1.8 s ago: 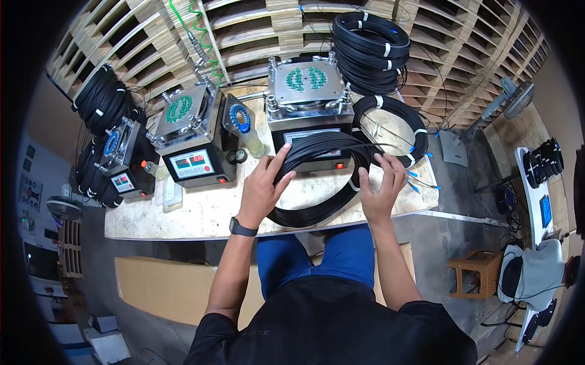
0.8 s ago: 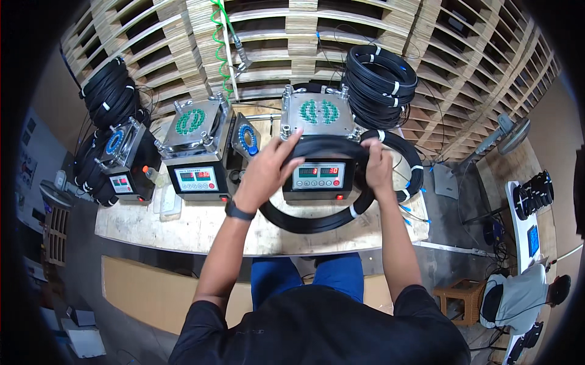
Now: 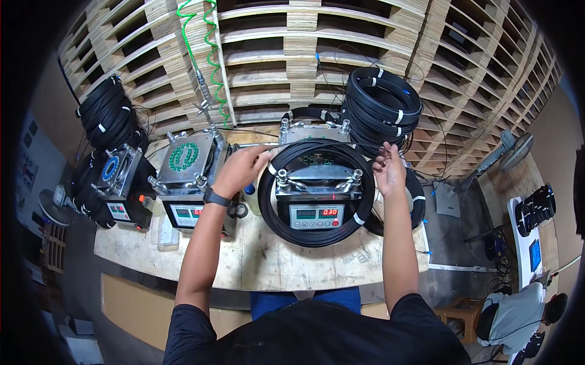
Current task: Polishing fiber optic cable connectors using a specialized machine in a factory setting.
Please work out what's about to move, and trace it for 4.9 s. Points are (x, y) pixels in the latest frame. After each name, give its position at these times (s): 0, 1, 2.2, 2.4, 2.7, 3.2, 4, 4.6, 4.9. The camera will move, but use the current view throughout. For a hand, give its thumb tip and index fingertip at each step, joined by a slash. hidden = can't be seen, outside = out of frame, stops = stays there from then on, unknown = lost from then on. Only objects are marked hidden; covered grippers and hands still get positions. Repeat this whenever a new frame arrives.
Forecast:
black fiber optic cable coil with blue connectors: (315, 193) (303, 204) (290, 209) (285, 213) (291, 210) (286, 212) (286, 211) (275, 220) (276, 214)
left hand: (272, 157)/(271, 146) (217, 277)/(214, 278) (200, 274)/(207, 271) (197, 276)/(204, 273) (199, 269)/(205, 267) (201, 267)/(208, 264) (201, 262)/(205, 262) (193, 253)/(199, 250) (180, 221)/(191, 214)
right hand: (394, 144)/(384, 144) (201, 259)/(209, 257) (195, 265)/(198, 267) (190, 267)/(194, 269) (180, 247)/(187, 249) (179, 247)/(180, 244) (186, 262)/(195, 261) (187, 256)/(192, 254) (195, 237)/(198, 232)

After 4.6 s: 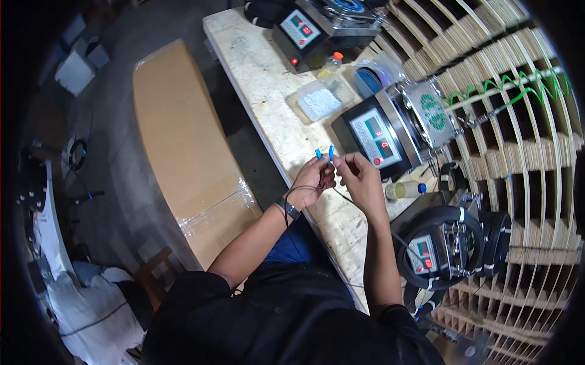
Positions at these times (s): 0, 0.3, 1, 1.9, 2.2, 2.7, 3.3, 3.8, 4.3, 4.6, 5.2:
black fiber optic cable coil with blue connectors: (438, 247) (450, 251) (455, 266) (431, 239) (434, 243) (449, 251) (459, 265) (443, 249) (445, 244) (441, 249) (444, 250)
left hand: (328, 154)/(335, 160) (387, 143)/(396, 152) (486, 139)/(483, 149) (458, 147)/(456, 151) (470, 165)/(470, 176) (492, 179)/(484, 191) (542, 190)/(541, 187) (461, 188)/(449, 183) (481, 209)/(473, 198) (485, 229)/(482, 219) (479, 209)/(477, 205)
right hand: (340, 161)/(341, 163) (394, 179)/(395, 177) (527, 262)/(529, 260) (485, 254)/(487, 250) (481, 240)/(480, 238) (503, 247)/(502, 242) (549, 248)/(551, 239) (485, 232)/(482, 234) (477, 250)/(473, 260) (468, 268)/(460, 276) (489, 243)/(489, 236)

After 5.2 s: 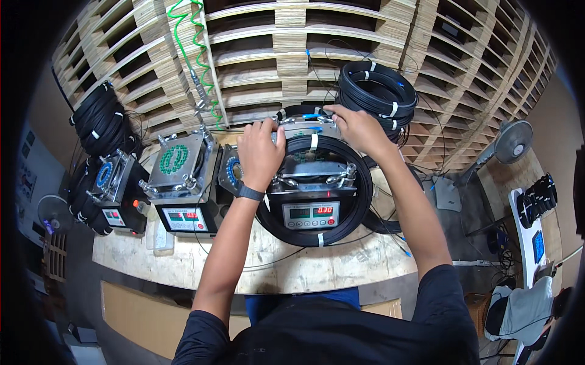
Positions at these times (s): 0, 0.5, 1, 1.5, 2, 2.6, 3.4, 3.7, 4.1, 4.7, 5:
left hand: (279, 130)/(273, 131) (283, 137)/(277, 142) (283, 138)/(278, 143) (284, 138)/(278, 143) (283, 138)/(277, 143) (267, 131)/(261, 134) (299, 128)/(299, 124) (297, 127)/(294, 127) (296, 127)/(293, 129) (300, 129)/(300, 128) (302, 130)/(303, 129)
right hand: (336, 117)/(331, 113) (329, 123)/(333, 119) (321, 128)/(325, 125) (321, 127)/(331, 126) (321, 130)/(321, 126) (317, 132)/(312, 132) (303, 123)/(303, 116) (320, 101)/(318, 99) (321, 102)/(319, 100) (314, 111)/(313, 108) (305, 124)/(309, 121)

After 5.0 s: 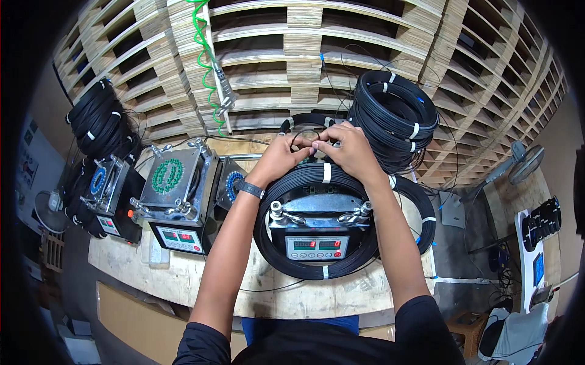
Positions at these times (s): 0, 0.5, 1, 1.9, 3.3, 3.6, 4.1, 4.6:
left hand: (312, 151)/(313, 149) (311, 151)/(309, 151) (311, 154)/(305, 151) (273, 162)/(250, 138) (294, 173)/(291, 168) (267, 146)/(274, 152) (304, 136)/(299, 135) (270, 120)/(272, 126)
right hand: (316, 146)/(320, 141) (313, 145)/(320, 141) (327, 127)/(330, 125) (337, 118)/(348, 124) (363, 121)/(362, 129) (359, 141)/(363, 136) (340, 162)/(343, 160) (342, 158)/(346, 158)

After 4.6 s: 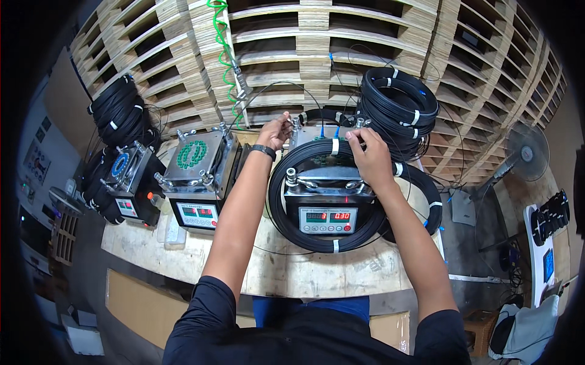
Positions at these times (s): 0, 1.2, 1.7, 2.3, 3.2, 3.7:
left hand: (287, 111)/(289, 117) (310, 176)/(323, 183) (273, 182)/(278, 197) (282, 187)/(280, 201) (280, 188)/(277, 198) (297, 168)/(280, 154)

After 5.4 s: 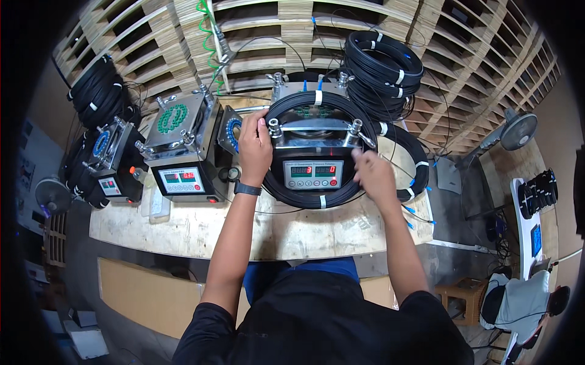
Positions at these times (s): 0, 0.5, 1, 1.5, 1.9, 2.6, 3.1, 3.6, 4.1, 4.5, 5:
left hand: (261, 120)/(266, 111) (263, 121)/(267, 111) (261, 130)/(266, 113) (261, 128)/(264, 111) (280, 78)/(274, 89) (283, 77)/(275, 91) (292, 76)/(288, 89) (285, 67)/(288, 87) (278, 72)/(268, 86) (288, 74)/(275, 87) (289, 78)/(274, 81)
right hand: (357, 151)/(362, 164) (331, 184)/(339, 185) (331, 185)/(338, 187) (330, 183)/(338, 186) (346, 82)/(352, 87) (348, 81)/(348, 91) (352, 78)/(356, 95) (347, 77)/(356, 86) (343, 79)/(347, 88) (346, 76)/(353, 94) (348, 75)/(352, 87)

